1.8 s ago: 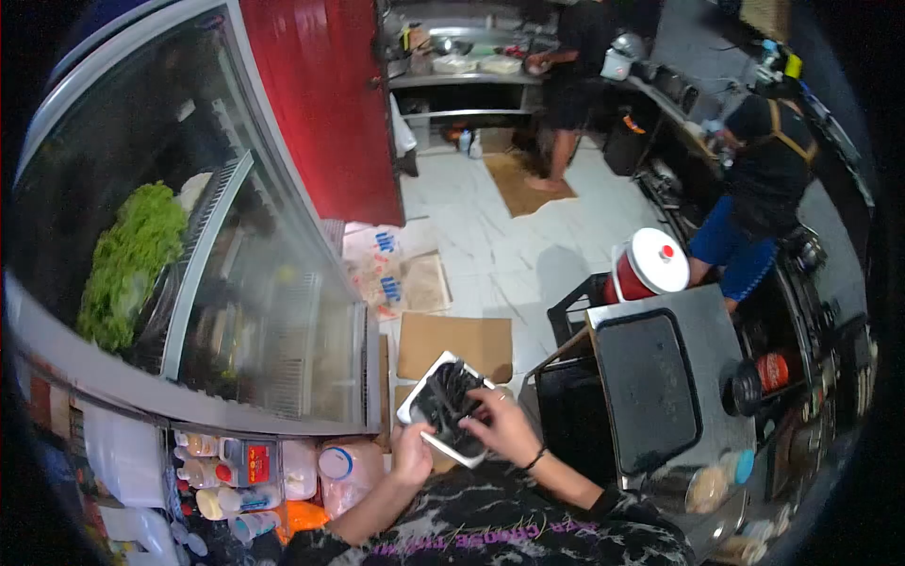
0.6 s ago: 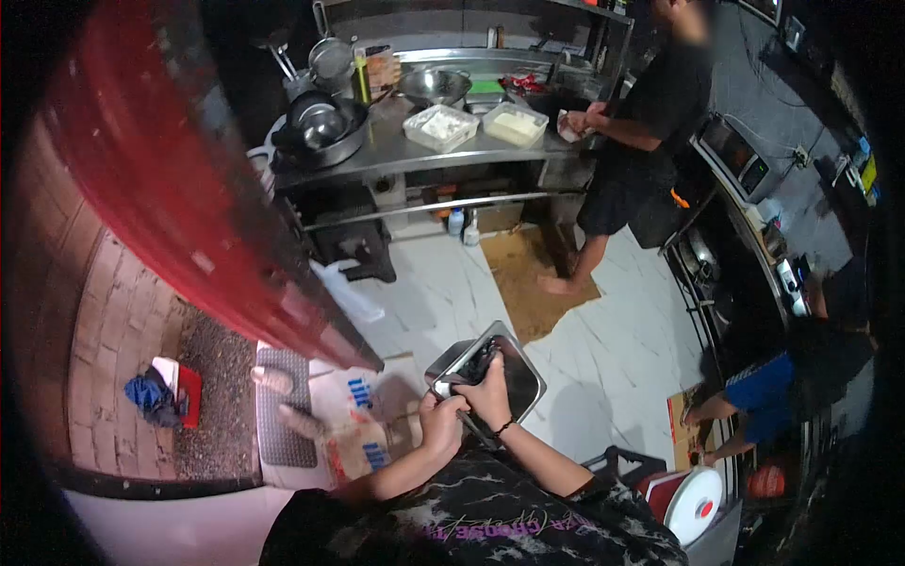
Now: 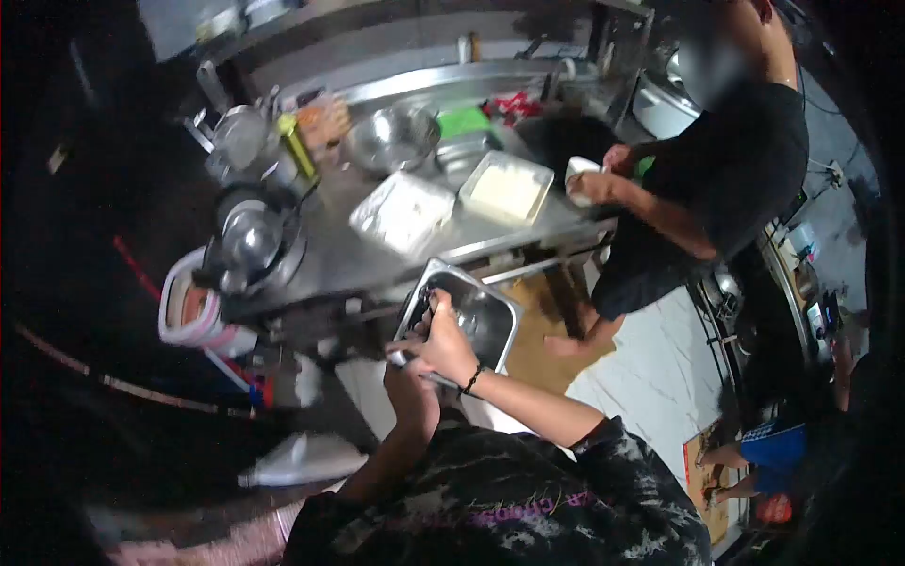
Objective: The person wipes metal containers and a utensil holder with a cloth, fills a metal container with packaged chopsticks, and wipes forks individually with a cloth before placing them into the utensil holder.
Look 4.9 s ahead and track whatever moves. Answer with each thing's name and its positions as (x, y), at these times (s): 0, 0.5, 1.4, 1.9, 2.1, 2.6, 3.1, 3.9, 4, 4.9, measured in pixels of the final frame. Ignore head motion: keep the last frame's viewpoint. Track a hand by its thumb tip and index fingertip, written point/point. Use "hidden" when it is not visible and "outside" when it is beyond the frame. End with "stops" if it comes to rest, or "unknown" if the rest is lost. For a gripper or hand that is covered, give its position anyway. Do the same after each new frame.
square steel container: (458, 323) (499, 127) (560, 88) (564, 91) (562, 95) (559, 96) (563, 102) (564, 99) (563, 97) (503, 128)
bunch of metal forks and spoons: (424, 311) (478, 120) hidden hidden hidden hidden hidden hidden hidden (500, 118)
left hand: (428, 369)/(417, 349) (477, 128)/(472, 118) (593, 88)/(589, 87) (596, 98)/(594, 96) (594, 102)/(592, 100) (591, 102)/(589, 100) (593, 108)/(593, 103) (593, 108)/(593, 105) (589, 102)/(588, 99) (477, 134)/(477, 136)
right hand: (400, 343)/(436, 291) (461, 129)/(488, 111) (568, 103)/(565, 107) (567, 108)/(568, 111) (566, 109)/(568, 111) (565, 111)/(567, 112) (580, 117)/(584, 116) (576, 111)/(579, 108) (572, 111)/(576, 104) (530, 120)/(546, 96)

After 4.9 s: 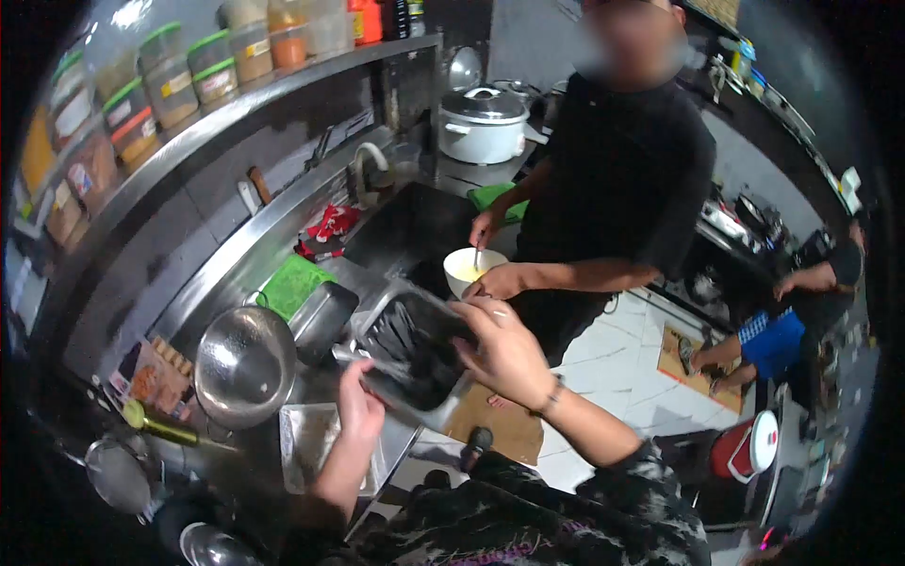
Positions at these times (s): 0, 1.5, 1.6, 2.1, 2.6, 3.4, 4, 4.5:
bunch of metal forks and spoons: (396, 340) hidden hidden hidden hidden hidden hidden (799, 495)

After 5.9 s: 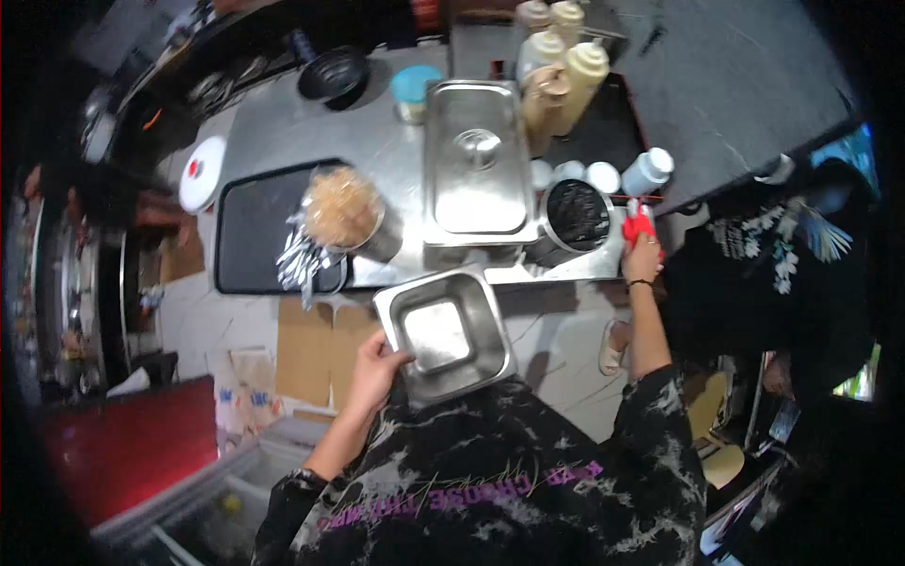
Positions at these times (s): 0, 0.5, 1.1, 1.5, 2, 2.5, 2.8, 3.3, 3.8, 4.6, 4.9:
square steel container: (444, 334) (386, 343) (344, 371) (324, 363) (317, 370) (326, 376) (349, 374) (393, 370) (379, 339) (225, 230) (207, 221)
red and white cloth: (639, 226) (467, 338) (405, 392) (344, 397) (312, 344) (342, 366) (359, 378) (388, 396) (515, 214) (492, 162) (492, 162)
left hand: (411, 355)/(410, 336) (352, 366)/(354, 343) (299, 390)/(301, 376) (285, 385)/(284, 370) (274, 378)/(280, 362) (281, 385)/(285, 372) (306, 397)/(308, 381) (344, 397)/(349, 371) (337, 368)/(338, 337) (207, 253)/(201, 257) (195, 218)/(172, 204)
right hand: (631, 242)/(639, 237) (457, 347)/(469, 342) (354, 387)/(356, 363) (295, 389)/(308, 382) (287, 385)/(285, 371) (320, 347)/(332, 345) (329, 391)/(328, 380) (360, 418)/(359, 407) (489, 248)/(491, 206) (308, 247)/(326, 162) (295, 235)/(322, 157)

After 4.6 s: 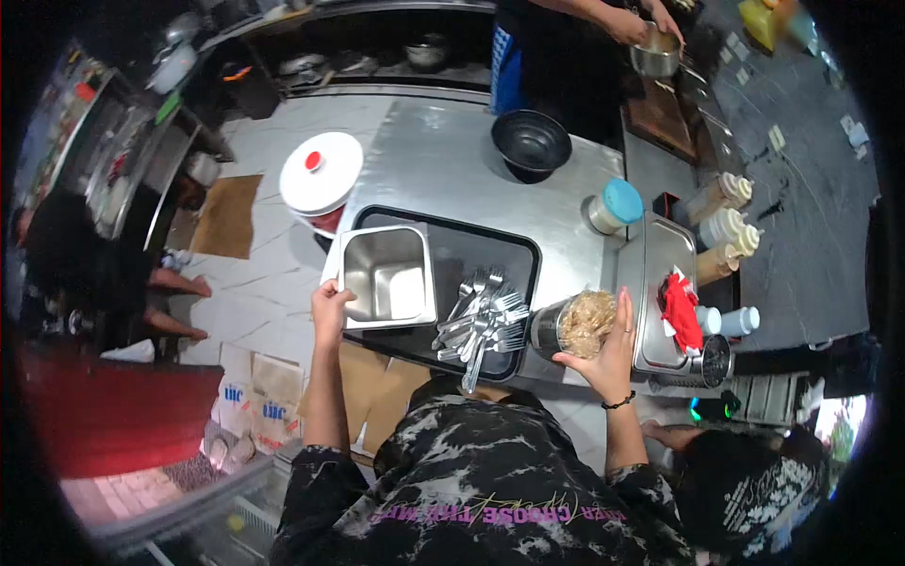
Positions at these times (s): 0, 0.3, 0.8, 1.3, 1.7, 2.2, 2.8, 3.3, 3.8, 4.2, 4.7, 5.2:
bundle of packaged chopsticks: (585, 323) (584, 320) (575, 317) (582, 321) (601, 319) (619, 318) (631, 312) (645, 222) (373, 238) (378, 264) (370, 243) (376, 252)
left hand: (351, 294)/(343, 297) (379, 261)/(343, 225) (573, 375)/(557, 295) (586, 360)/(558, 299) (594, 356)/(580, 299) (597, 368)/(564, 300) (629, 342)/(625, 272) (643, 303)/(634, 215) (400, 277)/(365, 216) (392, 285)/(371, 246) (386, 245)/(345, 203) (397, 282)/(352, 219)
right hand: (557, 359)/(621, 293) (552, 345)/(620, 288) (557, 334)/(565, 297) (571, 326)/(577, 309) (594, 323)/(601, 308) (629, 319)/(636, 306) (638, 316)/(647, 302) (671, 244)/(686, 213) (342, 214)/(341, 193) (331, 231)/(330, 212) (339, 183)/(345, 172) (365, 255)/(356, 237)

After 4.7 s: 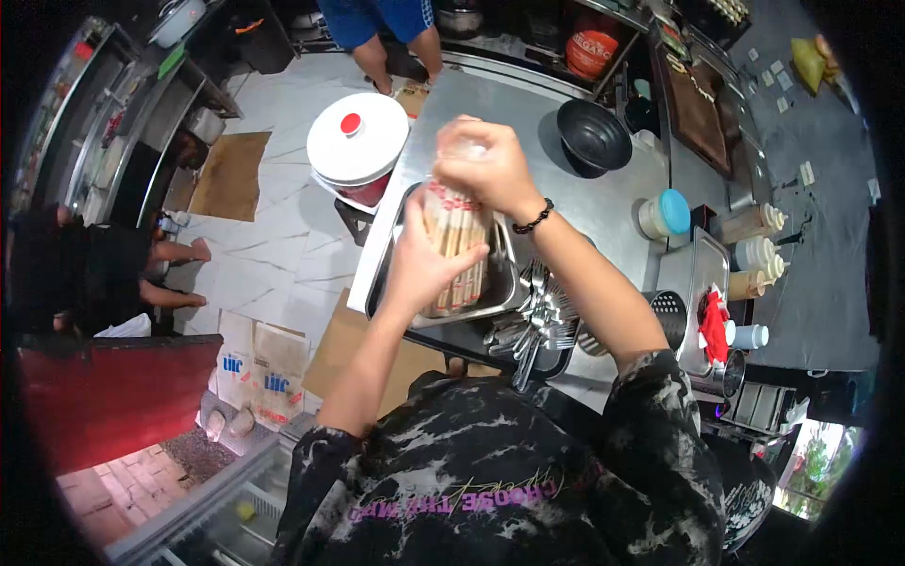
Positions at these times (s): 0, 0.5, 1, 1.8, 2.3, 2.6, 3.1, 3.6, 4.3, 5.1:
square steel container: (470, 272) (470, 272) (470, 272) (547, 273) (778, 408) (767, 418) (746, 379) (764, 379) (754, 379) (785, 394)
bundle of packaged chopsticks: (455, 241) (451, 247) (431, 247) (517, 253) (779, 379) (773, 399) (752, 365) (772, 366) (763, 367) (790, 373)
perforated steel holder with black utensils: (727, 376) (727, 376) (727, 376) (727, 376) (727, 376) (727, 376) (727, 376) (727, 374) (735, 375) (762, 403)
left hand: (485, 250)/(429, 190) (474, 283)/(428, 208) (449, 297)/(354, 243) (457, 320)/(430, 260) (784, 438)/(784, 348) (749, 405)/(754, 378) (735, 396)/(736, 387) (724, 411)/(728, 403) (724, 402)/(732, 393) (757, 438)/(763, 434)
right hand: (440, 170)/(445, 157) (448, 254)/(440, 233) (467, 246)/(470, 167) (600, 282)/(603, 288) (778, 437)/(775, 438) (770, 441)/(767, 445) (747, 403)/(742, 409) (729, 386)/(729, 384) (757, 407)/(760, 394) (786, 419)/(791, 412)

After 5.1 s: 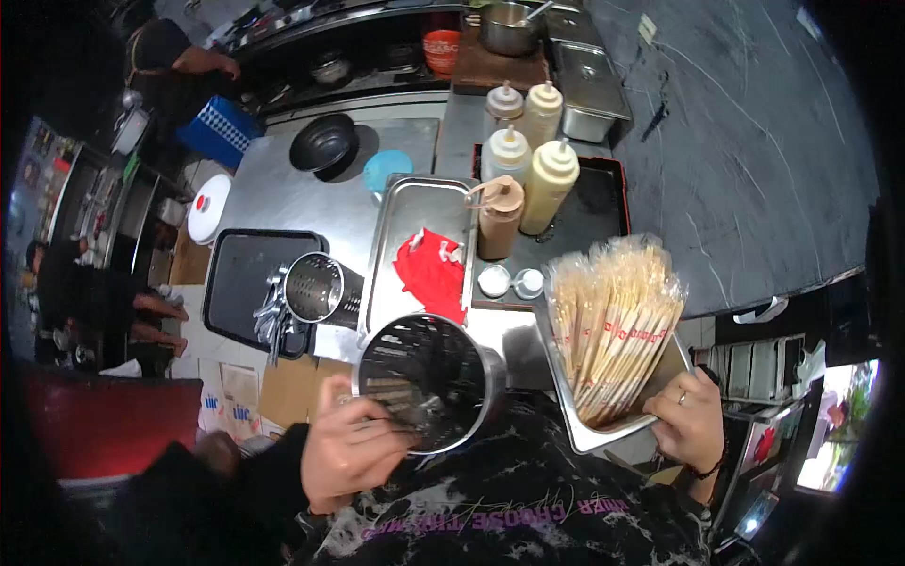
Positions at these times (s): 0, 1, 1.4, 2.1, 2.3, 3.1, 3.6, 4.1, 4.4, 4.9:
square steel container: (622, 371) (404, 189) (413, 199) stops
bundle of packaged chopsticks: (614, 325) (409, 156) stops
perforated steel holder with black utensils: (427, 383) (328, 327) (341, 313) (347, 339) (355, 357) (346, 376) (350, 382) (618, 358) (659, 264) (637, 227)
red-rimmed black tray of condiment bottles: (560, 224) (560, 224) (560, 224) (560, 224) (560, 224) (560, 224) (546, 313) (622, 306) stops
left hand: (405, 448)/(409, 443) (307, 387)/(304, 376) (315, 363)/(313, 360) (327, 412)/(317, 401) (343, 431)/(330, 422) (321, 441)/(318, 431) (325, 450)/(321, 439) (582, 431)/(595, 427) (658, 312)/(660, 306) (645, 262)/(645, 256)
right hand: (653, 422)/(651, 409) (436, 236)/(419, 219) (565, 299)/(569, 288) (603, 336)/(600, 329) (601, 350)/(598, 342) (596, 397)/(591, 389) (598, 398)/(593, 387) (607, 405)/(605, 392) stops

